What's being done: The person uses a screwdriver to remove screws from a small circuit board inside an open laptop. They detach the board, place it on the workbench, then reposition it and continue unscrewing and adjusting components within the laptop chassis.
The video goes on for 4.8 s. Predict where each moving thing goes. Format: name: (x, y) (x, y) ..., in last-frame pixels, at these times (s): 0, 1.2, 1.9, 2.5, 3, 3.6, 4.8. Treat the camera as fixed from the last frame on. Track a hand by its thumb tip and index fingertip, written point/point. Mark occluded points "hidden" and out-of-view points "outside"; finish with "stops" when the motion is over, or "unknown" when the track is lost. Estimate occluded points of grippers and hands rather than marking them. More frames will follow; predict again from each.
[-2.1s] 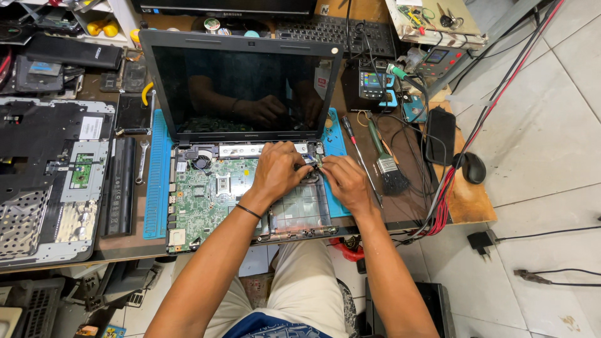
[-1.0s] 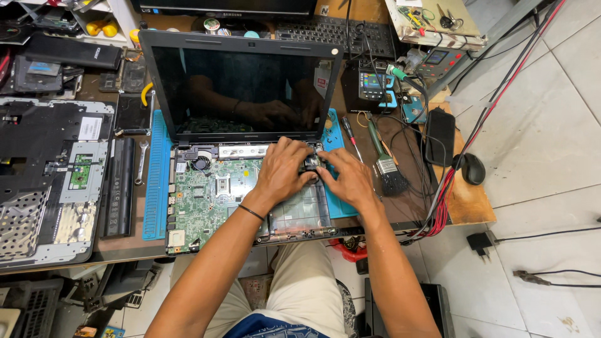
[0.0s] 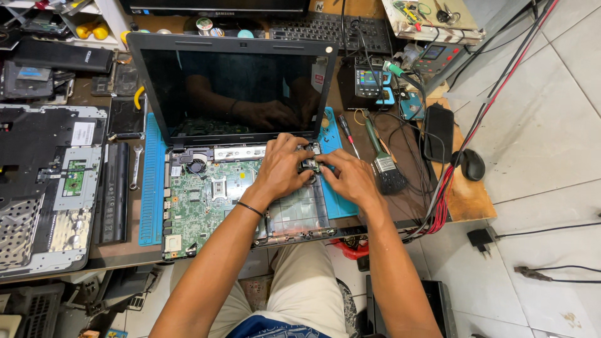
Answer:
right hand: (323, 170)/(317, 159) (324, 169)/(321, 168) (330, 175)/(319, 170) (332, 175)/(319, 166) (334, 174)/(319, 166) (336, 172)/(321, 167) (331, 177)/(316, 170)

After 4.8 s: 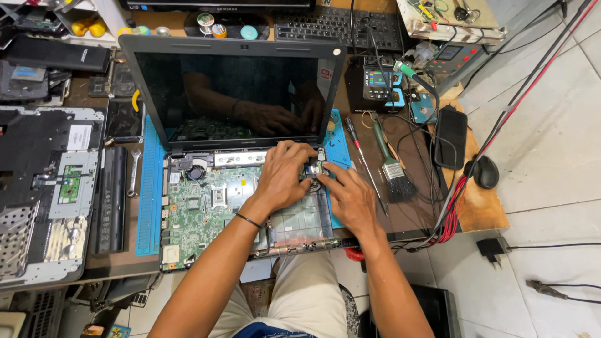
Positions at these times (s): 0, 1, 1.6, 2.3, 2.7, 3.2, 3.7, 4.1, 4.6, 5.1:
long screwdriver with black and red handle: (364, 161) (364, 161) (367, 159) (395, 156) (398, 157) (416, 166) (413, 169) stops
left hand: (310, 183)/(315, 157) (312, 180)/(314, 158) (313, 181)/(315, 149) (321, 181)/(330, 165) (323, 167)/(326, 165) (315, 160)/(308, 159) (320, 165)/(314, 164) (320, 169)/(315, 166) stops
right hand: (335, 186)/(320, 179) (349, 186)/(336, 171) (367, 169)/(372, 173) (378, 158)/(385, 154) (368, 157)/(377, 154) (395, 161)/(407, 159) (387, 164)/(397, 162) (384, 165)/(395, 162) (391, 167)/(400, 164) (386, 169)/(397, 165)

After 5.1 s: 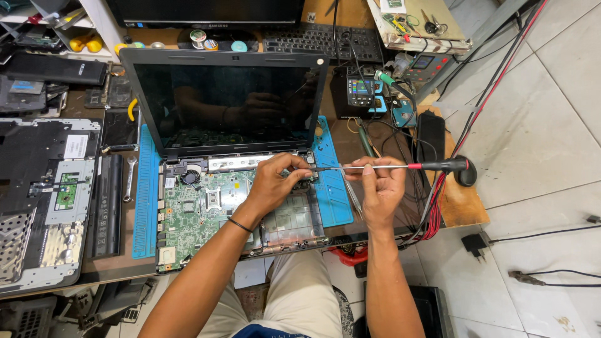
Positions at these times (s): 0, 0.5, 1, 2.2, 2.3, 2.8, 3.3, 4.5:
long screwdriver with black and red handle: (394, 166) (389, 166) (386, 154) (338, 139) (330, 136) (329, 125) stops
left hand: (311, 172)/(307, 168) (311, 172)/(307, 167) (303, 174)/(302, 171) (292, 180)/(302, 173) (292, 181)/(302, 173) (293, 179)/(301, 172) (306, 185)/(310, 175) (308, 186)/(313, 176)
right hand: (370, 166)/(380, 162) (367, 166)/(379, 161) (357, 155)/(368, 150) (323, 153)/(325, 146) (318, 150)/(318, 144) (310, 142)/(323, 144) (307, 136)/(329, 155) (314, 148)/(314, 151)

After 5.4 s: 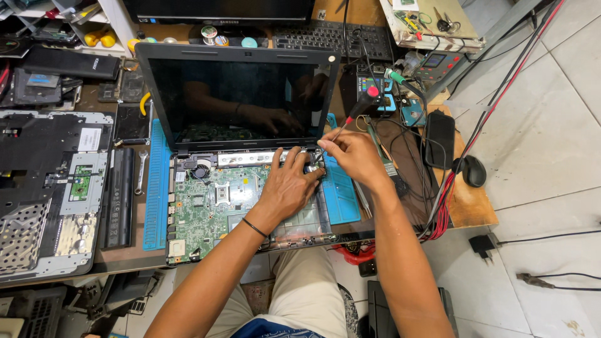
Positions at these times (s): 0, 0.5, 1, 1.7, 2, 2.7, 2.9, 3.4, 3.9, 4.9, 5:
long screwdriver with black and red handle: (345, 125) (354, 120) (364, 161) (342, 157) stops
left hand: (316, 182)/(322, 173) (316, 181)/(321, 173) (288, 166)/(295, 163) stops
right hand: (323, 142)/(323, 146) (329, 134)/(332, 150) (367, 182)/(371, 182) (336, 177)/(331, 169) (311, 173)/(306, 167) (308, 174)/(305, 170) (307, 173)/(304, 166) (306, 173)/(304, 167) (307, 172)/(303, 168) stops

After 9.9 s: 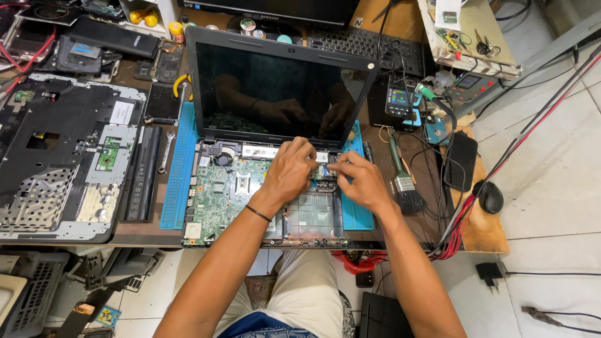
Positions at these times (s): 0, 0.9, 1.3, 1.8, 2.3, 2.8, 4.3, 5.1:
metal tweezers: hidden hidden hidden (376, 203) (376, 203) (376, 203) (381, 169) (366, 160)
left hand: (306, 164)/(313, 170) (309, 168)/(318, 174) (315, 169)/(317, 177) (312, 167)/(320, 170) (286, 151)/(290, 152) (307, 161)/(305, 162) (308, 166)/(315, 168) (306, 167)/(314, 170)
right hand: (339, 174)/(330, 170) (344, 185)/(331, 179) (345, 184)/(331, 178) (338, 198)/(329, 186) (326, 212)/(318, 203) (331, 203)/(330, 191) (396, 165)/(385, 160) (346, 161)/(350, 156)

